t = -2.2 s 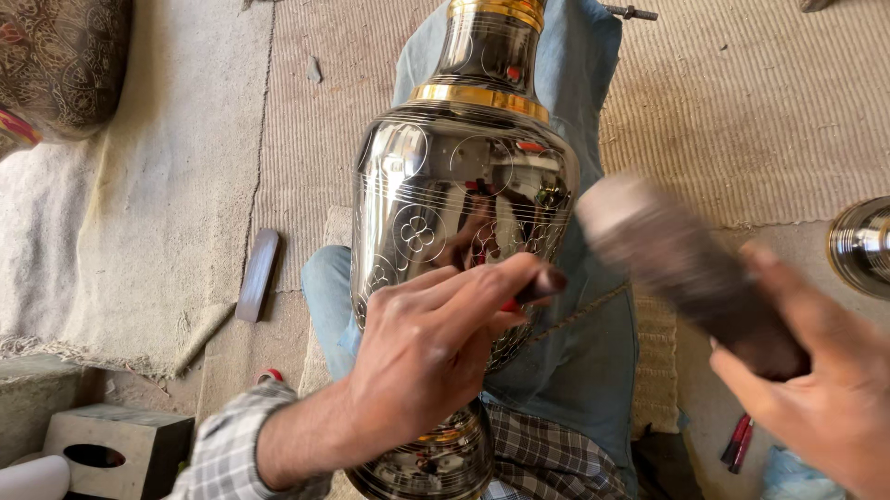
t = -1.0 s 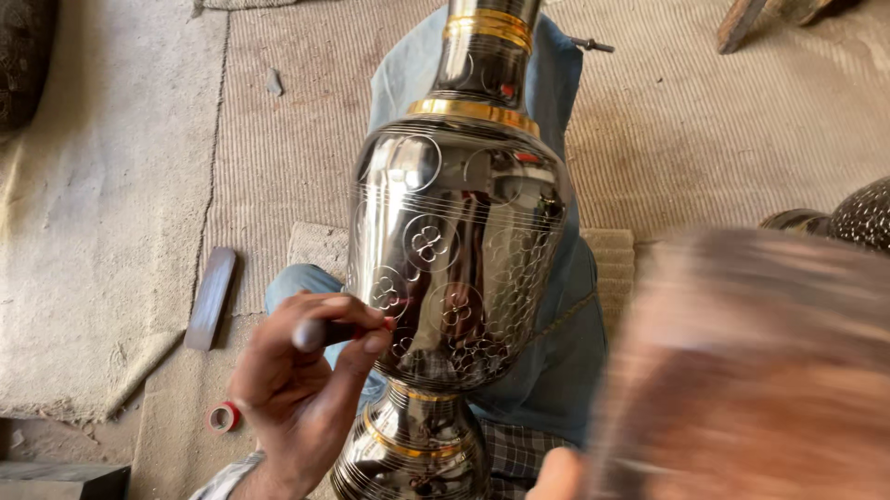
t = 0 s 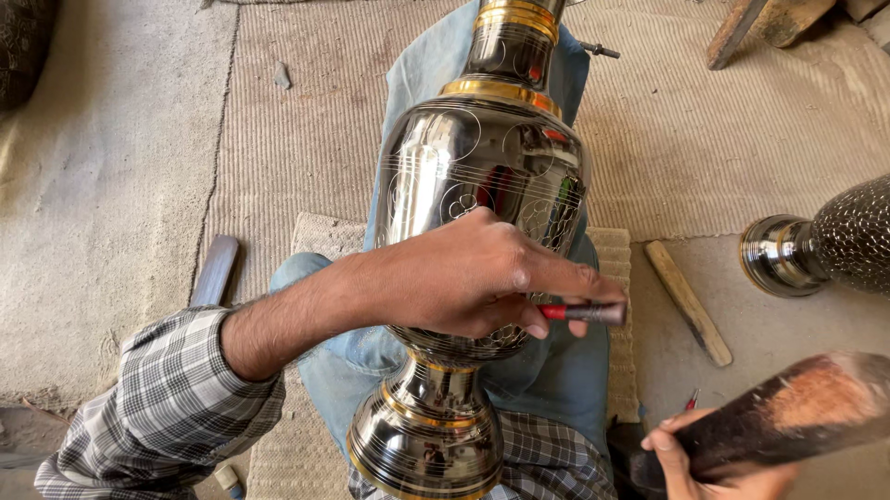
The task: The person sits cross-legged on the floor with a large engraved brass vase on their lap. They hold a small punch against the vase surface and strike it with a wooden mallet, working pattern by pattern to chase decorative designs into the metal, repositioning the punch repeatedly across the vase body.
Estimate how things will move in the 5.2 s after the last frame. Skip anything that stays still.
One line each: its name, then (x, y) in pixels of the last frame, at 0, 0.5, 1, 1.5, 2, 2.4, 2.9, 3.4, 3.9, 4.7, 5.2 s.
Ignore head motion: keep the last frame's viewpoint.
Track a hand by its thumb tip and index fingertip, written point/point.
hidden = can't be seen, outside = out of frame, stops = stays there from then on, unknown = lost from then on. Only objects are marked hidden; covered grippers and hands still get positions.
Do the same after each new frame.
dark wooden mallet: (765, 424) (704, 354) (749, 230) (571, 260) (614, 231) (814, 229) (741, 307) (664, 362) (766, 351) (556, 284) (537, 304)
small metal punch with red band: (577, 312) (572, 319) (500, 283) (458, 293) (460, 279) (505, 284) (561, 307) (573, 338) (571, 333) hidden hidden
left hand: (547, 340)/(624, 297) (539, 334)/(611, 296) (483, 300)/(510, 251) (464, 302)/(456, 277) (484, 300)/(457, 245) (499, 303)/(510, 249) (535, 332)/(592, 278) (544, 351)/(617, 322) (524, 335)/(599, 308) (453, 323)/(437, 314) (441, 333)/(381, 305)
right hand: (670, 428)/(734, 405) (676, 391)/(747, 357) (703, 336)/(743, 236) (693, 302)/(607, 203) (704, 289)/(675, 190) (725, 322)/(759, 291) (678, 368)/(737, 310) (661, 391)/(727, 371) (668, 383)/(719, 350) (717, 319)/(627, 230) (712, 338)/(600, 270)

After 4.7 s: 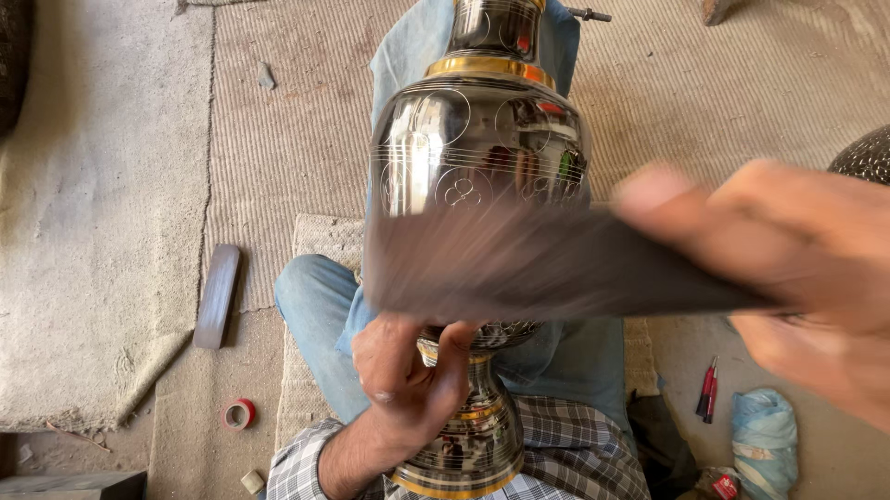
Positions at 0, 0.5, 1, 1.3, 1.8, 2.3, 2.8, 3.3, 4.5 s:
dark wooden mallet: (563, 264) (545, 285) (657, 237) (661, 274) (708, 319) (778, 299) (549, 335) (535, 349) (639, 314)
small metal punch with red band: hidden hidden (514, 295) (554, 304) (586, 333) (554, 321) hidden hidden (523, 323)
left hand: (462, 312)/(445, 305) (451, 323)/(388, 301) (501, 313)/(519, 289) (522, 322)/(552, 284) (517, 318)/(605, 302) (508, 317)/(567, 302) (447, 329)/(432, 324) (453, 352)/(423, 339) (513, 335)/(556, 295)
right hand: (733, 284)/(632, 202) (728, 304)/(608, 245) (709, 313)/(693, 241) (707, 330)/(732, 231) (694, 359)/(730, 321) (700, 345)/(726, 304) (708, 339)/(608, 251) (713, 342)/(572, 298) (707, 354)/(742, 278)

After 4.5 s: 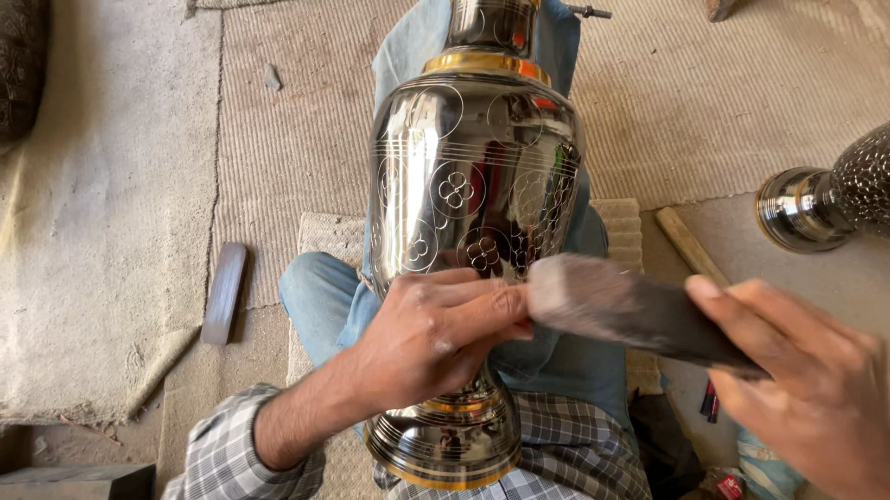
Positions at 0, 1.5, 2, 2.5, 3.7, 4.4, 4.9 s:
dark wooden mallet: (642, 312) (629, 331) (611, 319) (644, 342) (695, 343) (698, 355) (751, 371)
small metal punch with red band: (523, 319) hidden hidden hidden (387, 232) (589, 234) (594, 247)
left hand: (514, 332)/(556, 291) (475, 325)/(505, 306) (474, 320)/(440, 304) (487, 331)/(514, 314) (420, 247)/(401, 205) (555, 266)/(627, 212) (567, 276)/(642, 234)
right hand: (712, 353)/(746, 275) (729, 359)/(687, 289) (779, 348)/(664, 283) (765, 369)/(718, 302) (613, 346)/(639, 333) (608, 388)/(647, 367) (650, 363)/(673, 361)

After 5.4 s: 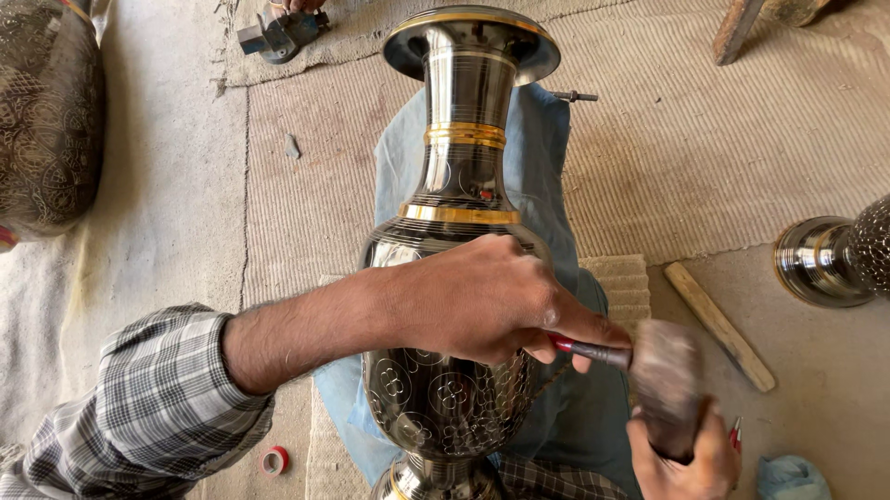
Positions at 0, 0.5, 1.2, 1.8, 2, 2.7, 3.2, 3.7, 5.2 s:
dark wooden mallet: (669, 389) (758, 436) (682, 287) (606, 234) (608, 233) (694, 333) (709, 409) (737, 315) (740, 273)
small metal punch with red band: (587, 350) (587, 369) (541, 292) (478, 284) (476, 287) (568, 310) (578, 368) (565, 318) (539, 310)
left hand: (560, 365)/(634, 346) (553, 381)/(635, 370) (515, 310)/(551, 259) (490, 302)/(481, 262) (494, 304)/(474, 265) (545, 336)/(593, 289) (540, 375)/(621, 361) (534, 337)/(581, 299) (527, 332)/(559, 288)
right hand: (635, 421)/(698, 396) (635, 416)/(678, 403) (705, 348)/(745, 264) (693, 283)/(653, 177) (699, 300)/(644, 198) (694, 379)/(728, 342) (638, 411)/(679, 400) (673, 376)/(738, 313) (703, 346)/(747, 288)

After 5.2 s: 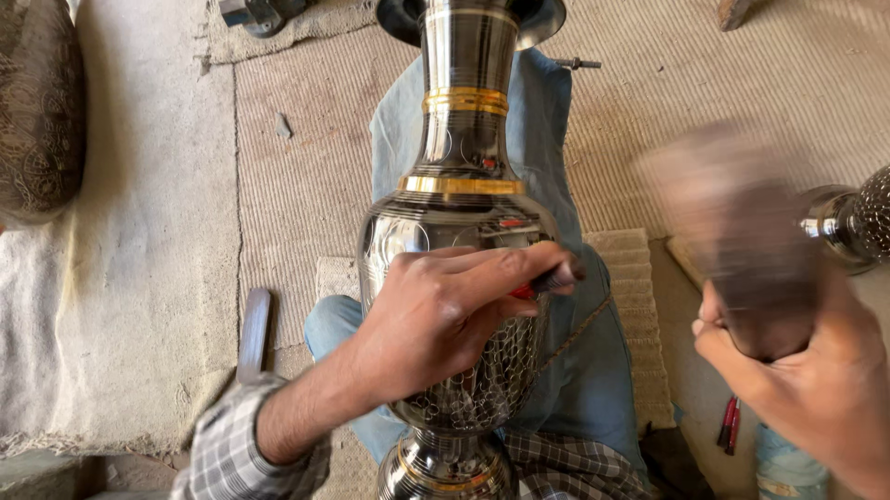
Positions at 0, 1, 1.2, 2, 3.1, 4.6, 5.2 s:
dark wooden mallet: (744, 243) (645, 257) (592, 251) (661, 193) (590, 270) (680, 351) (606, 270)
small metal punch with red band: (542, 285) (519, 287) (480, 291) (474, 289) (475, 307) (576, 349) (469, 316)
left hand: (529, 308)/(562, 262) (509, 300)/(529, 256) (486, 298)/(484, 269) (491, 297)/(477, 264) (487, 306)/(490, 278) (541, 364)/(606, 328) (478, 314)/(490, 283)
right hand: (705, 317)/(751, 258) (690, 320)/(690, 244) (700, 286)/(653, 182) (719, 272)/(702, 169) (666, 306)/(657, 201) (648, 387)/(692, 351) (687, 302)/(695, 195)

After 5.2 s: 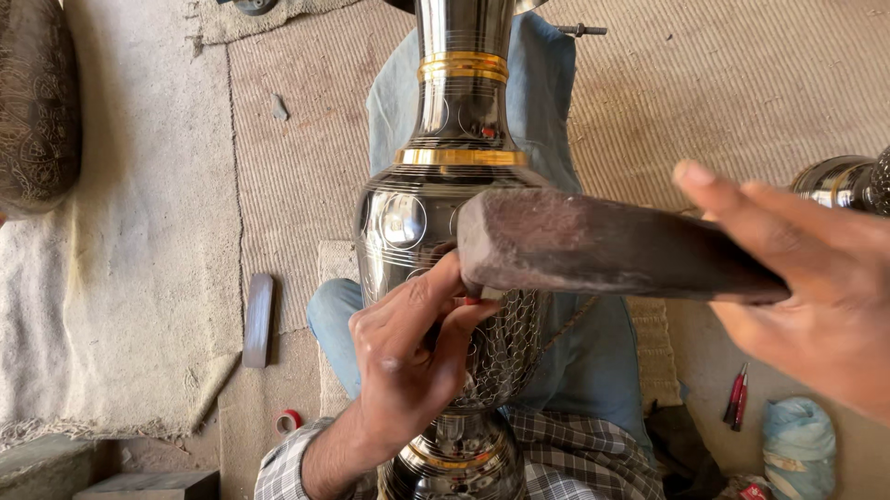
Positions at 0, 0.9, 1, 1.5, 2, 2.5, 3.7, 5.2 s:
dark wooden mallet: (612, 247) (563, 237) (599, 232) (658, 245) (656, 322) (694, 187) (639, 215) (619, 195)
small metal punch with red band: (471, 296) (461, 292) (482, 289) (539, 278) (577, 324) (503, 285) (503, 289) (489, 303)
left hand: (481, 293)/(492, 262) (482, 298)/(450, 284) (492, 293)/(474, 278) (518, 304)/(542, 255) (545, 349)/(607, 309) (494, 302)/(506, 261) (498, 308)/(502, 273) (492, 314)/(491, 293)
right hand: (694, 279)/(704, 166) (711, 268)/(610, 178) (716, 250)/(655, 156) (697, 311)/(694, 227) (647, 363)/(678, 321) (682, 301)/(690, 207) (684, 295)/(684, 181) (695, 280)/(646, 177)

